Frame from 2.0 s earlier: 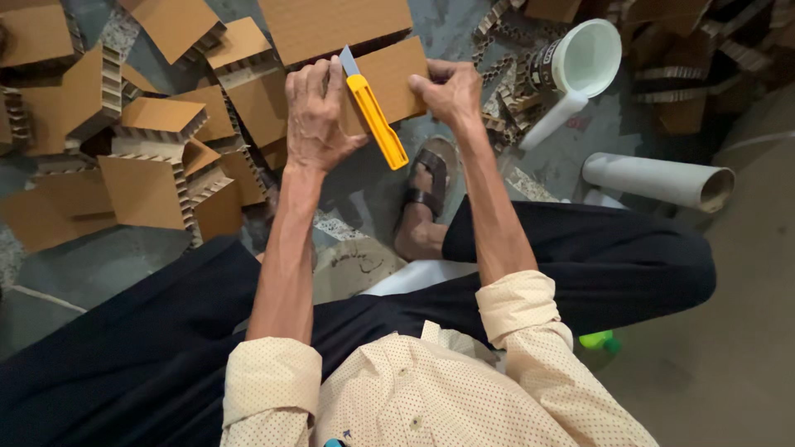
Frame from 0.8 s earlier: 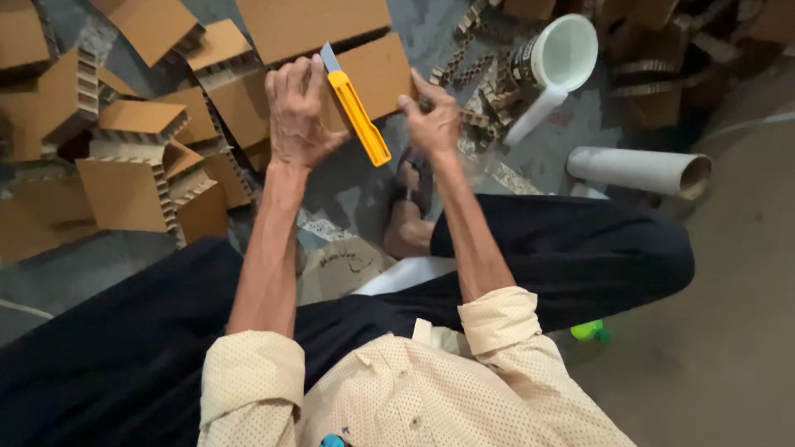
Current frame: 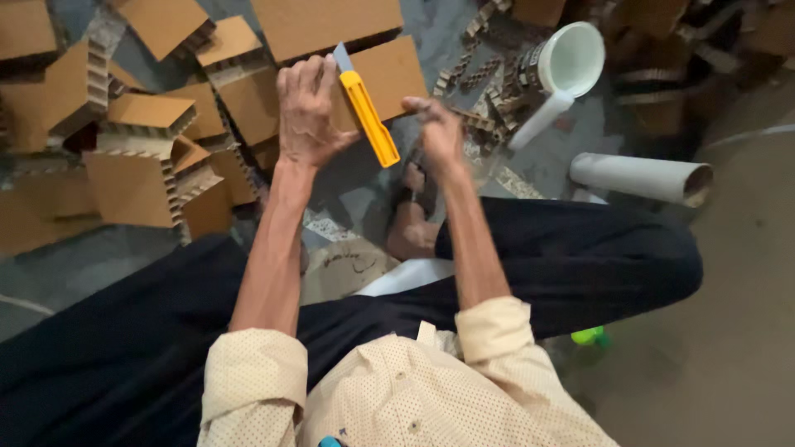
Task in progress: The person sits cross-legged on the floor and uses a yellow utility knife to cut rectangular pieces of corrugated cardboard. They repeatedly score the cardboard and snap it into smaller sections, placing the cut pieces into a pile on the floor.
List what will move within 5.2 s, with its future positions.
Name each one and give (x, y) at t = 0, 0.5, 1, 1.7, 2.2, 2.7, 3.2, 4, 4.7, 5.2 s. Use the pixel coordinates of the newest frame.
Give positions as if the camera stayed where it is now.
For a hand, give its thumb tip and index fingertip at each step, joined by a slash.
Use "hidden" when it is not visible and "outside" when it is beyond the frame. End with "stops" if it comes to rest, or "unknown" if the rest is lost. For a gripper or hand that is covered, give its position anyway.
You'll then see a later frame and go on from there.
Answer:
yellow utility knife: (368, 110) (368, 110) (361, 126) (372, 140) (372, 179) (372, 179) (383, 176) (365, 76) (364, 67) (381, 129)
left hand: (361, 122)/(328, 57) (357, 120)/(328, 58) (352, 117)/(326, 59) (360, 126)/(329, 53) (358, 114)/(328, 59) (361, 122)/(332, 60) (361, 133)/(335, 61) (352, 125)/(330, 45) (351, 107)/(330, 37) (358, 115)/(328, 37)
right hand: (425, 129)/(407, 100) (413, 139)/(412, 91) (361, 130)/(370, 79) (401, 90)/(397, 114) (411, 101)/(414, 110) (404, 111)/(437, 103) (375, 174)/(381, 176) (379, 102)/(372, 56) (374, 95)/(365, 54) (389, 150)/(381, 109)

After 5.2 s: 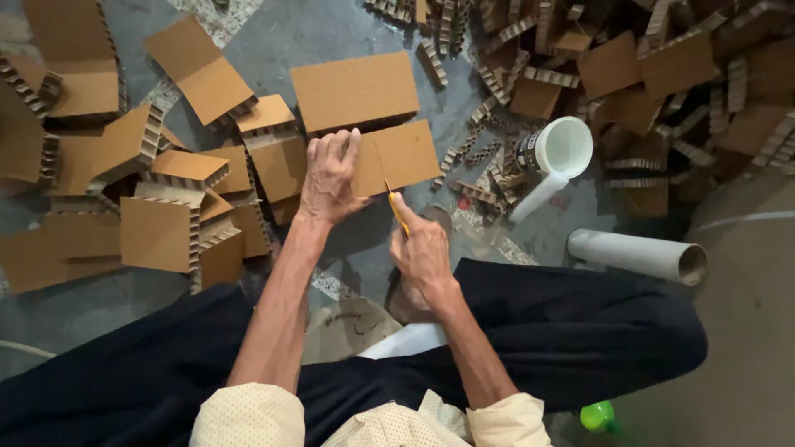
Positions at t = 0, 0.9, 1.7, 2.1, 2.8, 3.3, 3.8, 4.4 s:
yellow utility knife: (397, 211) (400, 174) (398, 169) (397, 160) (408, 225) (481, 217) (444, 268) (459, 229)
rectangular honeycomb cardboard piece: (374, 160) (372, 165) (373, 163) (373, 165) (371, 162) (408, 169) (410, 213) (395, 234)
left hand: (374, 194)/(354, 131) (363, 205)/(376, 150) (365, 205)/(377, 147) (367, 199)/(371, 143) (368, 199)/(365, 138) (409, 219)/(383, 132) (419, 199)/(414, 192) (410, 234)/(410, 211)
right hand: (400, 227)/(395, 191) (397, 184)/(399, 154) (397, 184)/(399, 152) (397, 177)/(393, 147) (405, 238)/(406, 205) (473, 183)/(465, 177) (451, 192)/(430, 185) (424, 205)/(432, 193)

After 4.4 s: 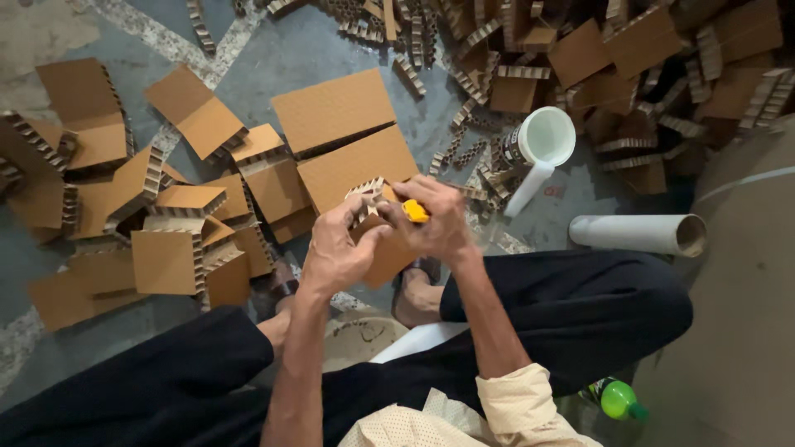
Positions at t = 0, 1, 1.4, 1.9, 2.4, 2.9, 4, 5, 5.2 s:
yellow utility knife: (415, 211) (405, 190) (357, 166) (357, 170) (394, 241) (369, 177) (366, 173) (377, 196) (378, 201)
rectangular honeycomb cardboard piece: (379, 236) (208, 150) stops
rectangular honeycomb cardboard piece: (358, 168) (358, 168) (339, 162) (341, 161) (342, 167) (343, 171) (339, 158) (336, 164) (335, 166)
left hand: (383, 229)/(382, 208) (344, 214)/(306, 156) (348, 210)/(330, 158) (348, 209)/(331, 160) (343, 207)/(327, 159) (343, 224)/(346, 163) (350, 214)/(346, 161) (361, 204)/(343, 160) (361, 205)/(344, 162)
right hand: (394, 200)/(400, 188) (396, 188)/(398, 162) (358, 172)/(357, 153) (359, 172)/(354, 161) (392, 240)/(389, 214) (368, 185)/(366, 158) (369, 182)/(363, 156) (380, 207)/(372, 179) (381, 212)/(375, 184)

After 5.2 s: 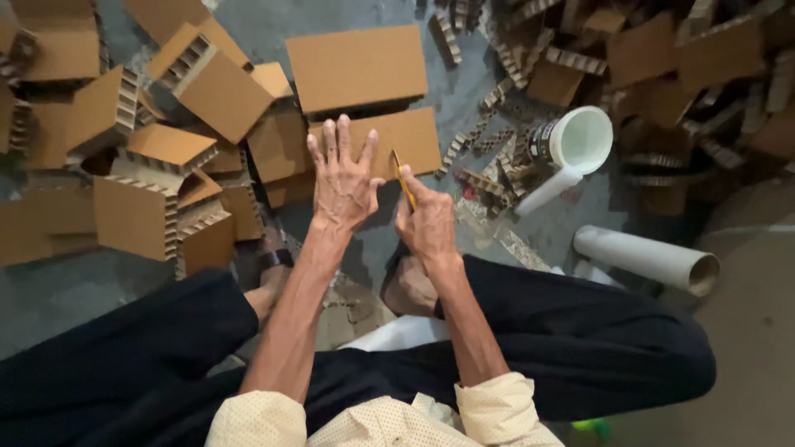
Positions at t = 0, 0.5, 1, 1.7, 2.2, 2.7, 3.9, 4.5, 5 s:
yellow utility knife: (405, 185) (408, 202) (421, 171) (402, 143) (408, 212) (464, 228) (413, 252) (478, 214) (552, 178)
rectangular honeycomb cardboard piece: (375, 148) (377, 147) (380, 147) (380, 148) (379, 149) (387, 158) (352, 246) (373, 250) (27, 104)
left hand: (382, 181)/(373, 130) (381, 181)/(374, 130) (382, 184)/(377, 135) (379, 186)/(379, 133) (383, 184)/(376, 131) (380, 203)/(373, 130) (357, 197)/(350, 222) (364, 265)/(370, 227) (102, 193)/outside
right hand: (406, 199)/(405, 166) (409, 212)/(407, 180) (420, 188)/(426, 155) (404, 152)/(403, 126) (403, 217)/(405, 186) (448, 207)/(468, 203) (374, 255)/(383, 214) (479, 175)/(471, 190) (589, 163)/(574, 138)

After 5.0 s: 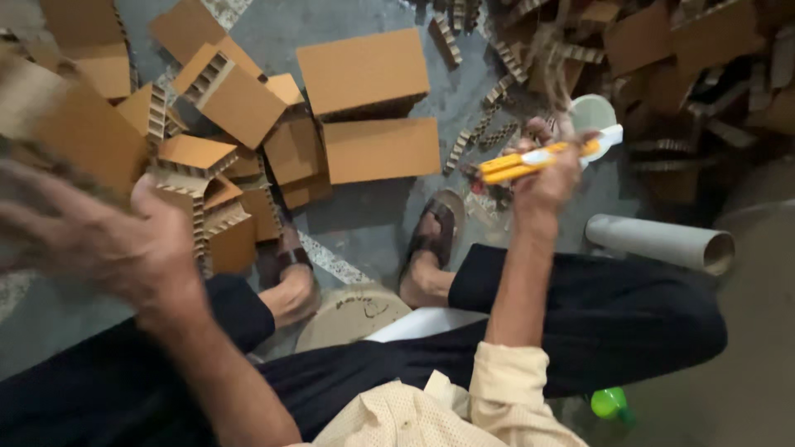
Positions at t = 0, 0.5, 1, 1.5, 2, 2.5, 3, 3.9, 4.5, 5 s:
yellow utility knife: (544, 158) (394, 149) (389, 145) (391, 145) (391, 148) (391, 153) (391, 198) (399, 152) (399, 151) (396, 138)
rectangular honeycomb cardboard piece: (68, 124) (69, 63) stops
left hand: (133, 189)/(35, 160) (367, 184)/(367, 125) (371, 180)/(363, 128) (373, 179)/(364, 126) (373, 180)/(363, 127) (374, 180)/(363, 126) (369, 184)/(375, 127) stops
right hand: (578, 139)/(561, 117) (398, 166)/(402, 144) (389, 159)/(391, 136) (391, 154)/(394, 130) (391, 159)/(391, 130) (395, 166)/(391, 141) (388, 209)/(394, 184) (397, 163)/(403, 135) (397, 163)/(403, 135) (395, 146)/(395, 119)

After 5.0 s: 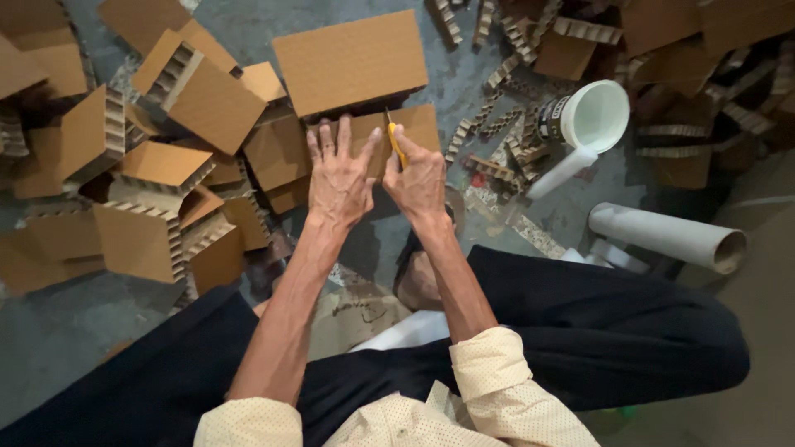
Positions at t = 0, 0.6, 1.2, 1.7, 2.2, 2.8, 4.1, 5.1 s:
yellow utility knife: (396, 142) (404, 173) (405, 196) (405, 200) (413, 241) (407, 146) (478, 222) (436, 230)
rectangular honeycomb cardboard piece: (375, 142) (378, 145) (378, 147) (378, 145) (378, 144) (377, 147) (405, 162) (385, 263)
left hand: (370, 184)/(377, 131) (377, 183)/(368, 124) (376, 183)/(367, 127) (378, 185)/(369, 126) (378, 187)/(368, 129) (377, 186)/(370, 127) (393, 210)/(383, 134) (397, 257)/(382, 229)
right hand: (395, 150)/(395, 121) (403, 186)/(404, 156) (403, 208)/(407, 179) (403, 210)/(406, 182) (410, 207)/(418, 178) (411, 157)/(418, 132) (464, 196)/(468, 190) (414, 221)/(417, 215)

